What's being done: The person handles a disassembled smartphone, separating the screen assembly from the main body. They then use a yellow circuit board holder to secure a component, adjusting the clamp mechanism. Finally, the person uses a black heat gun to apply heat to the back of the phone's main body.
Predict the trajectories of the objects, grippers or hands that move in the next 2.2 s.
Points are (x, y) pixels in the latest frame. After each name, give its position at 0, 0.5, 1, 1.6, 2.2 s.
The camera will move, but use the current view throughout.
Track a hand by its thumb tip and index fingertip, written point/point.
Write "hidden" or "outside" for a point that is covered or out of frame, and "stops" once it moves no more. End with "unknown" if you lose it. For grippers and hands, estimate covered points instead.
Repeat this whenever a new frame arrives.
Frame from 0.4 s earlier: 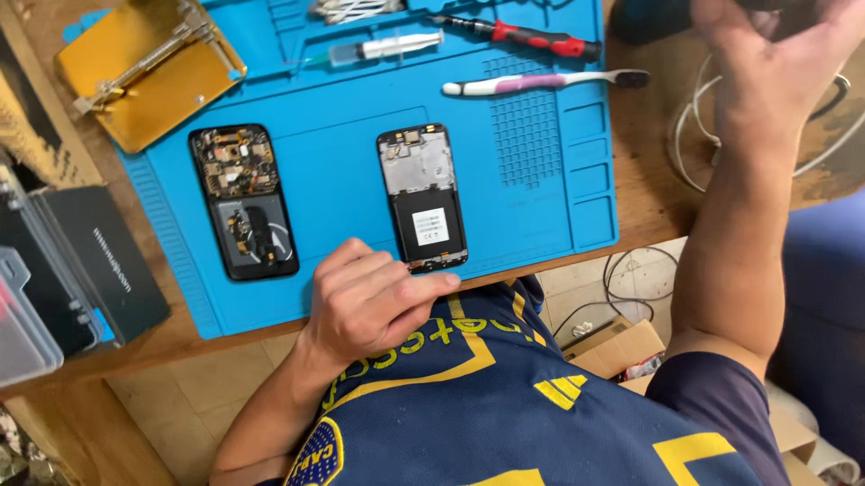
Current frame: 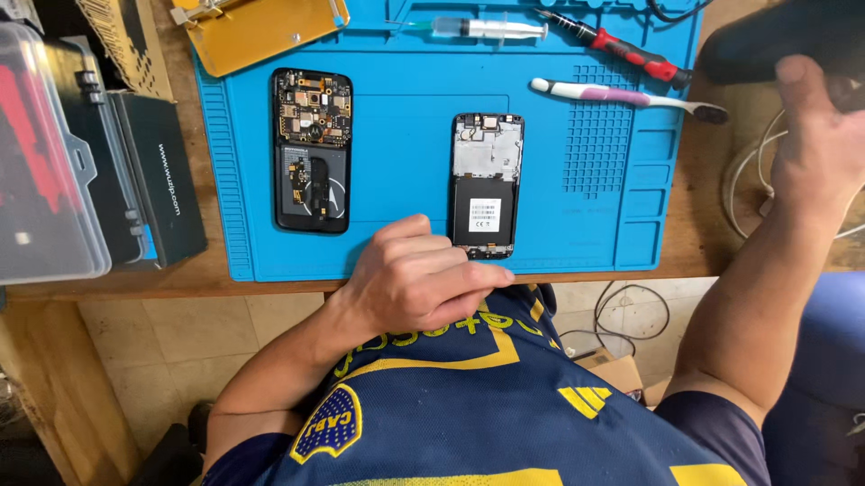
black thermos bottle: (787, 45) (825, 56) (822, 64) (820, 41) (820, 41)
left hand: (492, 277)/(508, 281) (502, 293)/(509, 283) (502, 282)/(507, 276) (502, 278)/(507, 272) (501, 259)/(459, 259)
right hand: (796, 64)/(820, 51) (788, 58)/outside (794, 46)/outside outside (495, 65)/(508, 22)

